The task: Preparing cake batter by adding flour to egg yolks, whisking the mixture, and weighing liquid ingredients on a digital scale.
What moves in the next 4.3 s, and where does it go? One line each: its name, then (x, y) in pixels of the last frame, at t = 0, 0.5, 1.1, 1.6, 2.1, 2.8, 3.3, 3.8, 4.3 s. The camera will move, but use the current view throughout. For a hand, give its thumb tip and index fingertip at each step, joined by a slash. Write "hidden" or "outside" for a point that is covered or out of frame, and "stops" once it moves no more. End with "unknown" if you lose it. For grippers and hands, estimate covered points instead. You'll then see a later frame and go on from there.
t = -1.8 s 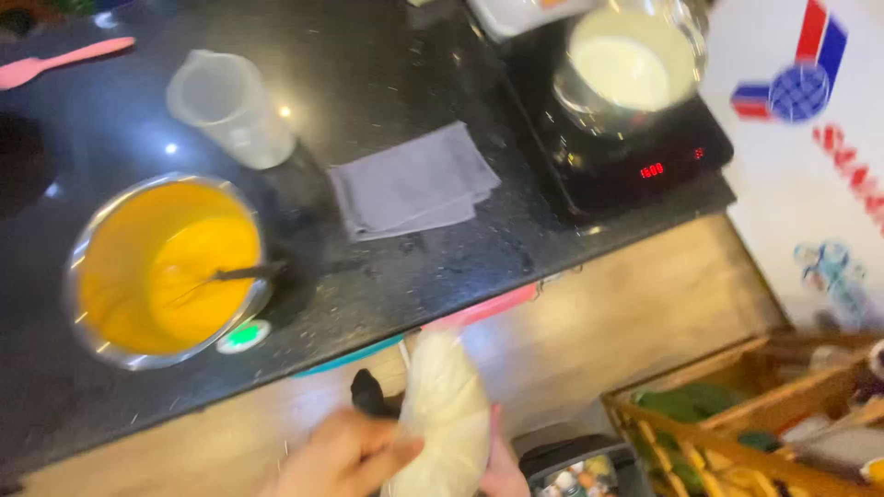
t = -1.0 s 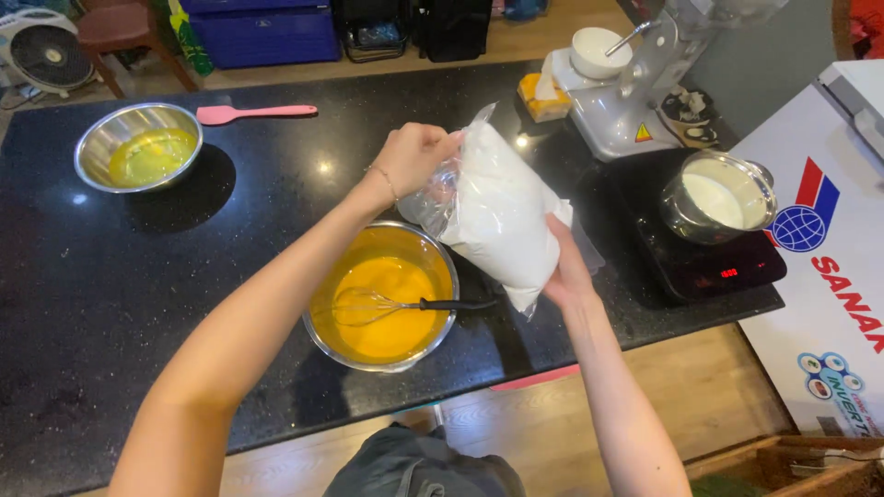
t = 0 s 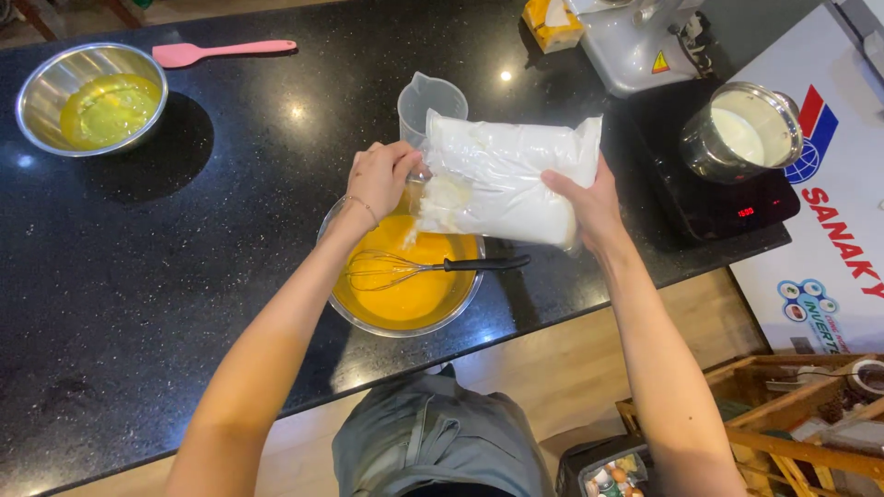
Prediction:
clear plastic bag of flour: (503, 179) (509, 184) (509, 187) (509, 186) (511, 185) (512, 185) (514, 185) (521, 184) (504, 183)
right hand: (545, 177)/(561, 144) (550, 181)/(569, 148) (548, 186)/(570, 146) (551, 188)/(573, 148) (553, 188)/(576, 147) (549, 188)/(574, 147) (564, 186)/(584, 154) (556, 188)/(586, 151) (533, 186)/(560, 146)

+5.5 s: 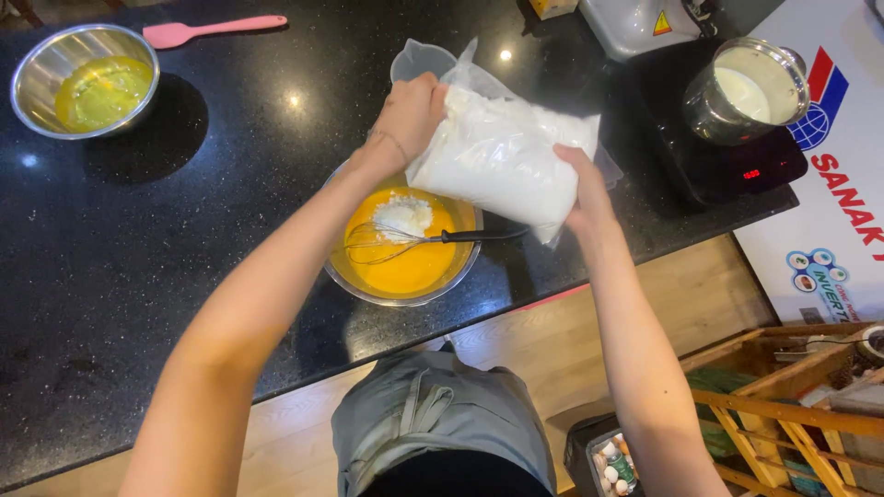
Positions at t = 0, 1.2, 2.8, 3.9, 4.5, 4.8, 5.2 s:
clear plastic bag of flour: (504, 156) (686, 343) (523, 362) hidden hidden hidden hidden
left hand: (442, 82)/(435, 97) (718, 268)/(704, 282) unknown
right hand: (560, 149)/(544, 144) (676, 342)/(645, 331) (502, 295)/(509, 288) (521, 283)/(522, 282) (515, 302)/(510, 304) (540, 301)/(539, 303) (599, 233)/(595, 232)

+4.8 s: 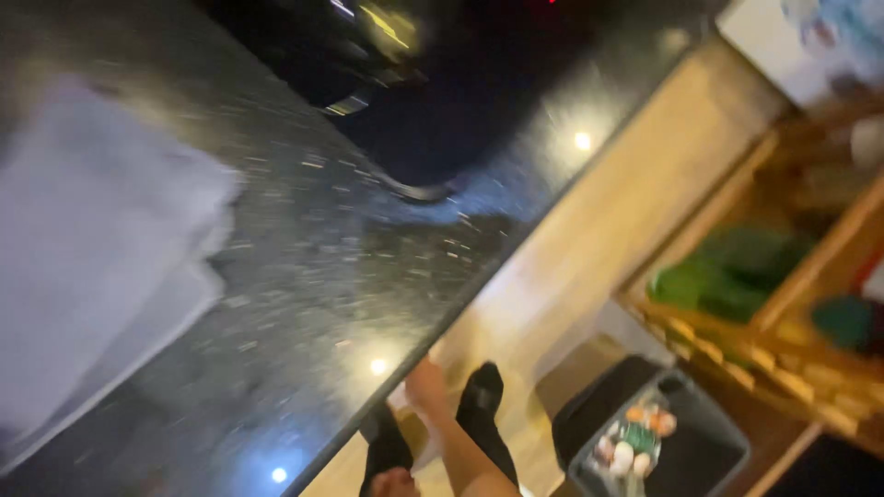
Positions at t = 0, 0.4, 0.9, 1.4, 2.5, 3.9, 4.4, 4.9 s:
folded grey cloth: (99, 255) (99, 255) outside (211, 214) hidden hidden hidden hidden
right hand: (379, 379)/(386, 374) outside/(146, 490) outside (38, 349)/(0, 239) unknown

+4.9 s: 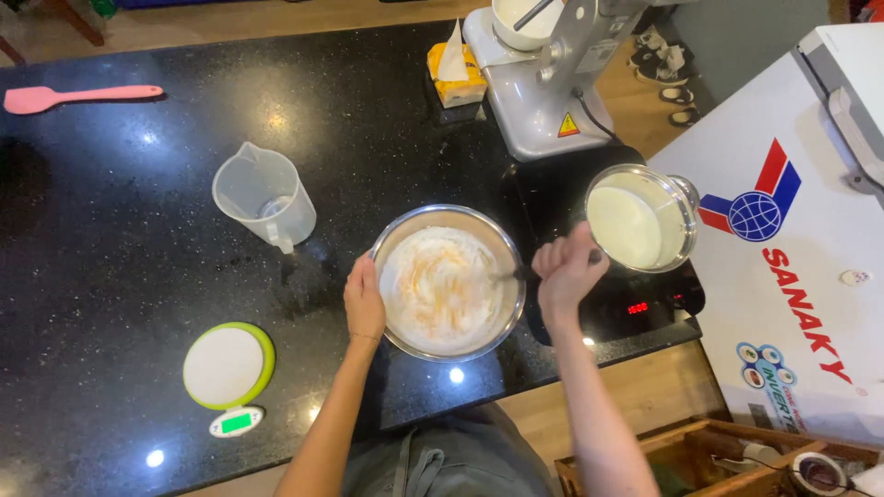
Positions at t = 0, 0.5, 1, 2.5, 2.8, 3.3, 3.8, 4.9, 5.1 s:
wire whisk with black handle: (511, 275) (464, 310) (412, 241) (501, 244) (491, 255) (505, 269) (422, 308) (480, 237) (430, 282)
right hand: (572, 231)/(558, 274) (504, 271)/(510, 309) (418, 187)/(421, 221) (542, 197)/(540, 240) (557, 203)/(550, 242) (533, 206)/(535, 252) (420, 257)/(444, 294) (546, 201)/(534, 243) (482, 221)/(485, 264)

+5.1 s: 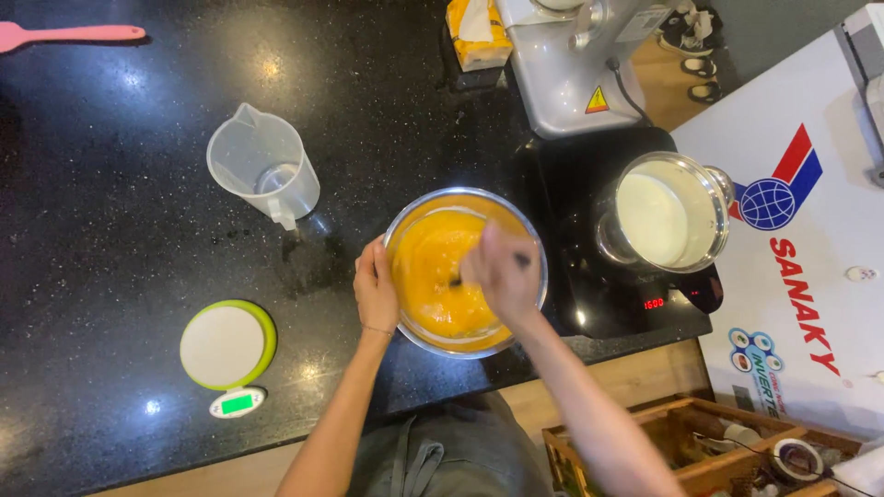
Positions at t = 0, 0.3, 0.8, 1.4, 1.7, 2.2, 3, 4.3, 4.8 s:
wire whisk with black handle: (457, 282) (486, 222) (553, 249) (502, 299) (512, 223) (485, 213) (514, 240) (544, 236) (511, 291)
right hand: (519, 219)/(516, 263) (533, 184)/(528, 228) (603, 208)/(587, 247) (583, 247)/(572, 287) (547, 169)/(540, 214) (527, 170)/(517, 210) (572, 208)/(548, 243) (603, 179)/(590, 226) (564, 221)/(560, 267)

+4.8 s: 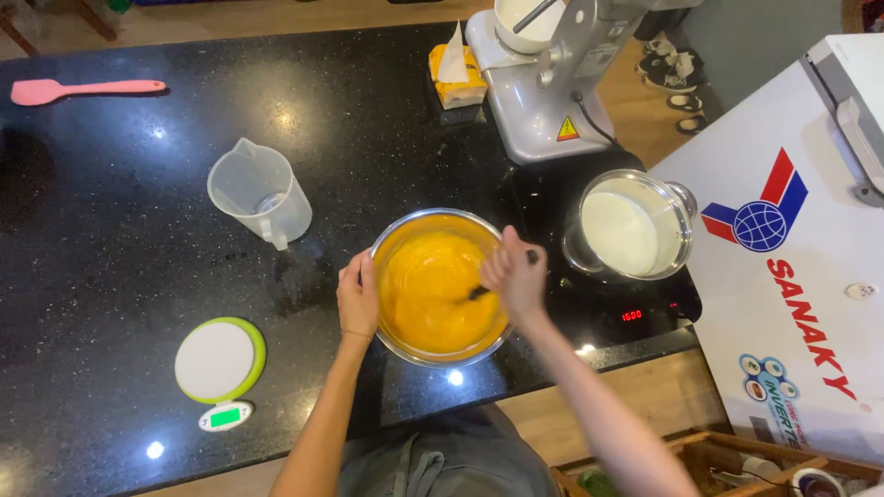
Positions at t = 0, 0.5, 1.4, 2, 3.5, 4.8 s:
wire whisk with black handle: (475, 293) (425, 272) (431, 307) (452, 326) (414, 276) (476, 322)
right hand: (519, 226)/(520, 270) (428, 184)/(452, 225) (429, 340)/(429, 330) (472, 352)/(461, 343) (375, 274)/(393, 300) (507, 296)/(518, 329)

